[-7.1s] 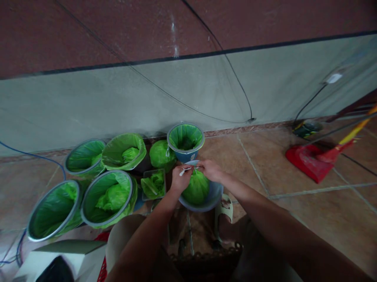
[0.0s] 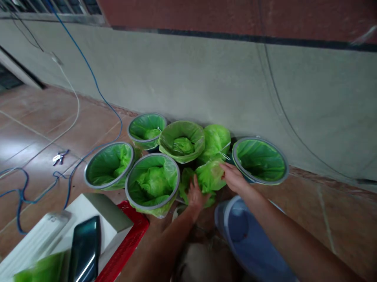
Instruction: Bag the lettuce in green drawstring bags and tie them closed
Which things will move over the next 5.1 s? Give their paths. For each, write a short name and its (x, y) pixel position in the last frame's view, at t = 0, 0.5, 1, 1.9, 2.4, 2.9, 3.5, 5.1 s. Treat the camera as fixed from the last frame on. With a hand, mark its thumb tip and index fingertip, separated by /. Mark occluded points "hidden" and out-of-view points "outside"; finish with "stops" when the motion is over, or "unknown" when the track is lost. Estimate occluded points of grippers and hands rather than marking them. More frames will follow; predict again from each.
empty green plastic bag: (210, 175) (253, 184) (341, 201) hidden hidden hidden hidden hidden
left hand: (208, 195)/(194, 175) (195, 182)/(194, 182) (205, 187)/(198, 180) unknown

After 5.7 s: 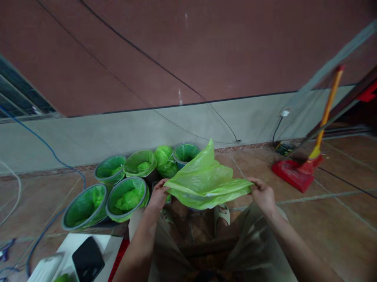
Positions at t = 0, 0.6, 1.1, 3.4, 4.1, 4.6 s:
empty green plastic bag: (206, 182) (222, 189) (218, 189) (188, 191) (195, 189) (191, 191)
left hand: (171, 188)/(169, 183) (173, 192)/(174, 183) (164, 181)/(166, 177) (157, 188)/(156, 185) (158, 190)/(154, 188) (151, 189)/(144, 178)
right hand: (249, 185)/(246, 180) (271, 177)/(269, 175) unknown

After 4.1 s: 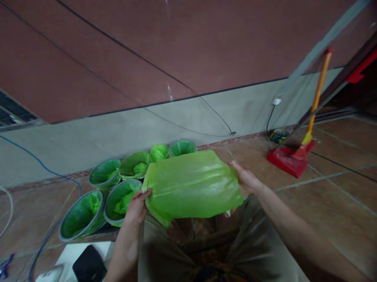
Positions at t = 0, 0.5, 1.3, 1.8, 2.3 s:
empty green plastic bag: (191, 186) (187, 189) (194, 181) (187, 191) (176, 188)
left hand: (153, 191)/(150, 190) (146, 191)/(138, 181) (147, 189)/(147, 187) (136, 182)/(136, 185) (143, 178)/(140, 179)
right hand: (229, 164)/(225, 165) (227, 167)/(222, 160) (233, 171)/(229, 170) (221, 167)/(223, 168) (207, 171)/(207, 170)

